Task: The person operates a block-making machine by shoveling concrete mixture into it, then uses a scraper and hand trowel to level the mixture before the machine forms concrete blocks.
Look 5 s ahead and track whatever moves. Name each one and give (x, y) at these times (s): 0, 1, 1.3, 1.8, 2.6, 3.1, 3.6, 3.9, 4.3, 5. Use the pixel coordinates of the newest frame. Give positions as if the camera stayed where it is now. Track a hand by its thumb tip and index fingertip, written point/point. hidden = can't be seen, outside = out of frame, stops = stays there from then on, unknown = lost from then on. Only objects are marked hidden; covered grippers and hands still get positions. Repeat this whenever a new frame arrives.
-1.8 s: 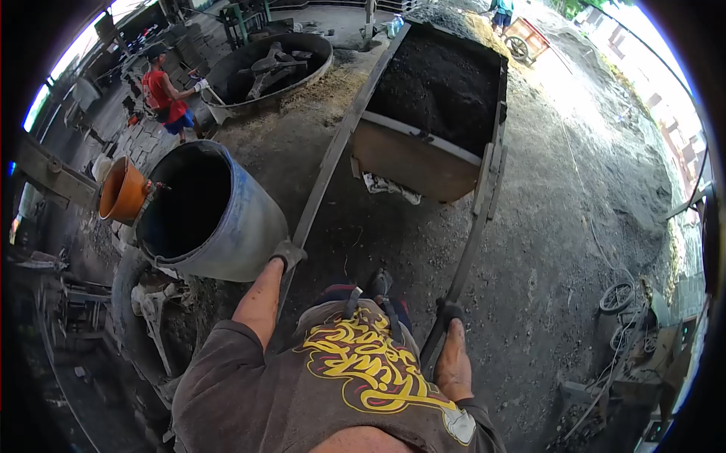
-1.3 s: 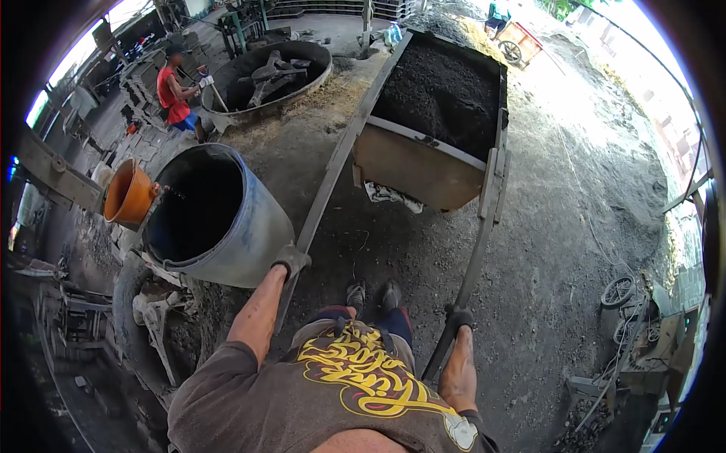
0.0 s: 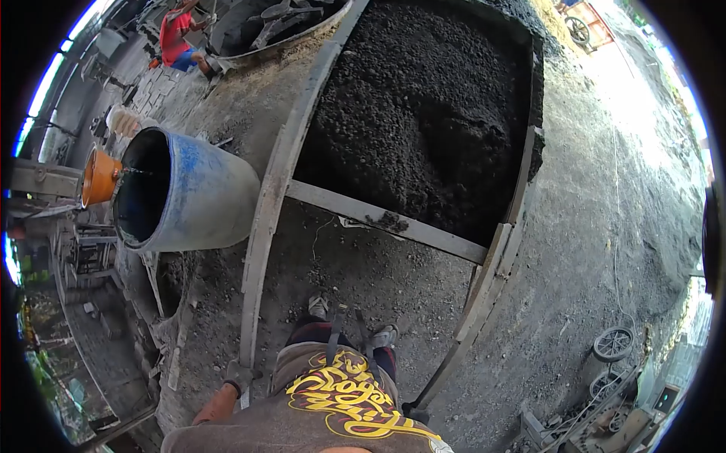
wooden handcart loaded with dark sand: (414, 142) (413, 117) (411, 105) (409, 97) (390, 75) (361, 42) (340, 6) outside (340, 6) (360, 34)
left hand: (260, 373)/(252, 364) (399, 383)/(393, 382) (441, 364)/(435, 363) (496, 324)/(494, 326) (490, 264)/(482, 266) (444, 222)/(441, 224) (378, 142)/(377, 149) (408, 105)/(403, 110) (426, 107)/(420, 112) (440, 120)/(436, 124)
right hand: (404, 408)/(403, 408) (527, 326)/(530, 326) (552, 280)/(556, 282) (572, 241)/(574, 239) (561, 191)/(563, 190) (533, 141)/(535, 141) (488, 91)/(492, 97) (499, 68)/(502, 70) (498, 73)/(501, 73) (491, 76)/(493, 76)

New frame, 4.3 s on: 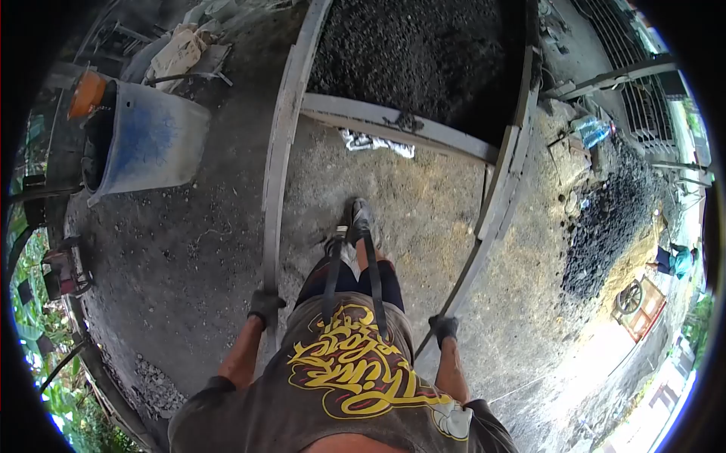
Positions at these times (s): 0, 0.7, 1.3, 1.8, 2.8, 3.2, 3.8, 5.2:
wooden handcart loaded with dark sand: (411, 68) (408, 113) (469, 141) (456, 127) (446, 39) stops
left hand: (283, 302)/(278, 297) (314, 299)/(309, 295) (320, 291)/(315, 288) (315, 308)/(305, 297) (274, 396)/(269, 392) (279, 385)/(272, 379) (216, 339)/(214, 333) (120, 81)/(122, 78)
right hand: (432, 320)/(436, 320) (443, 299)/(445, 301) (436, 296)/(440, 294) (437, 291)/(442, 290) (329, 336)/(333, 332) (317, 331)/(323, 331) (255, 245)/(260, 242) (177, 43)/(184, 39)

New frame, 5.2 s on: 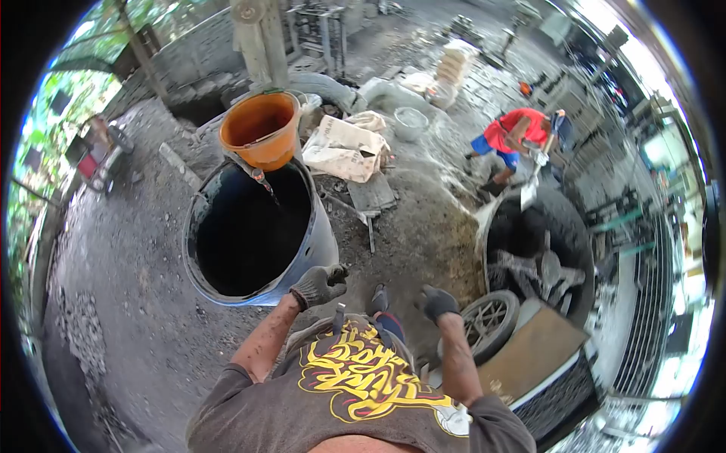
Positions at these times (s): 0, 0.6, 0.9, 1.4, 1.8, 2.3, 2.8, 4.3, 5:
left hand: (343, 287)/(344, 275) (312, 222)/(308, 216) (265, 180)/(257, 174) (265, 174)/(261, 172) (260, 174)/(262, 172) (346, 241)/(346, 231) (356, 254)/(347, 258) (438, 147)/(432, 147) (438, 133)/(433, 135)
right hand: (416, 302)/(421, 295) (404, 277)/(400, 273) (423, 299)/(423, 301) (406, 318)/(407, 319) (413, 317)/(414, 320) (431, 312)/(433, 312) (465, 285)/(465, 287) (510, 184)/(510, 186) (497, 184)/(496, 187)

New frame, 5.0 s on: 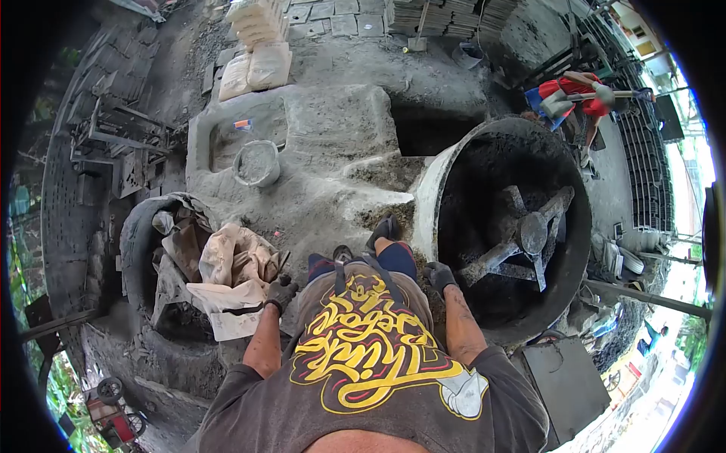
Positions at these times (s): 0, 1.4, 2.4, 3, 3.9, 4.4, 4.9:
left hand: (295, 285)/(292, 284) (323, 128)/(321, 129) (300, 82)/(297, 86) (303, 35)/(299, 38) (399, 21)/(398, 22) (439, 30)/(435, 30) (467, 44)/(465, 44)
right hand: (423, 271)/(424, 268) (413, 173)/(413, 176) (377, 71)/(378, 72) (367, 59)/(368, 62) (419, 67)/(418, 67) (453, 73)/(451, 75) (515, 73)/(516, 77)

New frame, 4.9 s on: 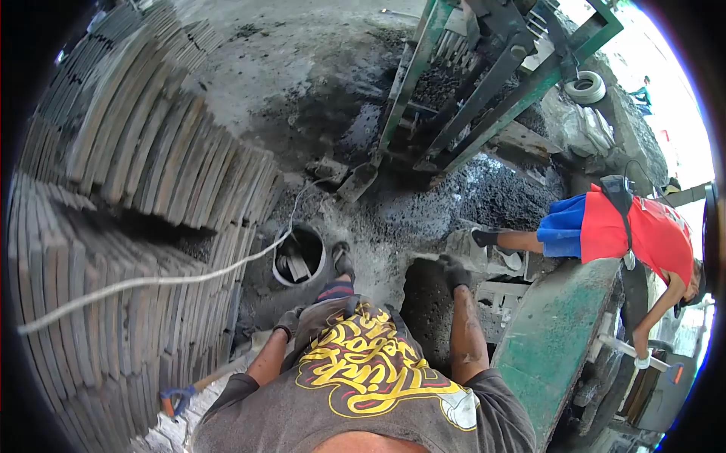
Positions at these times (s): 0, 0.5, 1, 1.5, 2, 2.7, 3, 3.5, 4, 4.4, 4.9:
left hand: (303, 316)/(300, 313) (295, 238)/(292, 237) (311, 290)/(307, 289) (304, 257)/(301, 258) (289, 232)/(287, 233) (284, 162)/(282, 167) (274, 131)/(272, 134) (250, 96)/(247, 101) (279, 22)/(279, 23) (284, 29)/(284, 31) (320, 0)/(321, 2)
right hand: (437, 263)/(440, 258) (419, 278)/(418, 281) (406, 207)/(406, 208) (396, 194)/(397, 196) (357, 138)/(359, 138) (328, 87)/(327, 89) (316, 39)/(316, 41) (346, 75)/(351, 80) (346, 45)/(347, 50) (340, 58)/(345, 67) (331, 60)/(328, 69)

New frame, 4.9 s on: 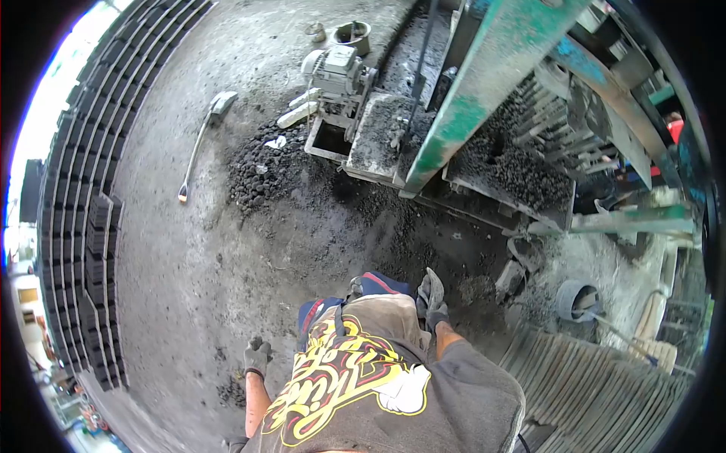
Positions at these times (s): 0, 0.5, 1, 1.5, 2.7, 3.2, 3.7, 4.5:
dark flip-flop with grey strap: (431, 292) (386, 218) (278, 235) (242, 299) (425, 174) (285, 263) (266, 302) hidden
left hand: (268, 344)/(263, 338) (279, 342)/(278, 340) (307, 391)/(306, 390) (314, 381)/(312, 382) (290, 356)/(288, 354) (311, 390)/(309, 390) (308, 396)/(306, 394) (265, 342)/(264, 339)
right hand: (430, 302)/(439, 303) (398, 239)/(386, 242) (290, 262)/(284, 262) (261, 297)/(241, 288) (392, 193)/(395, 190) (291, 289)/(290, 288) (341, 291)/(344, 283) (310, 233)/(313, 226)

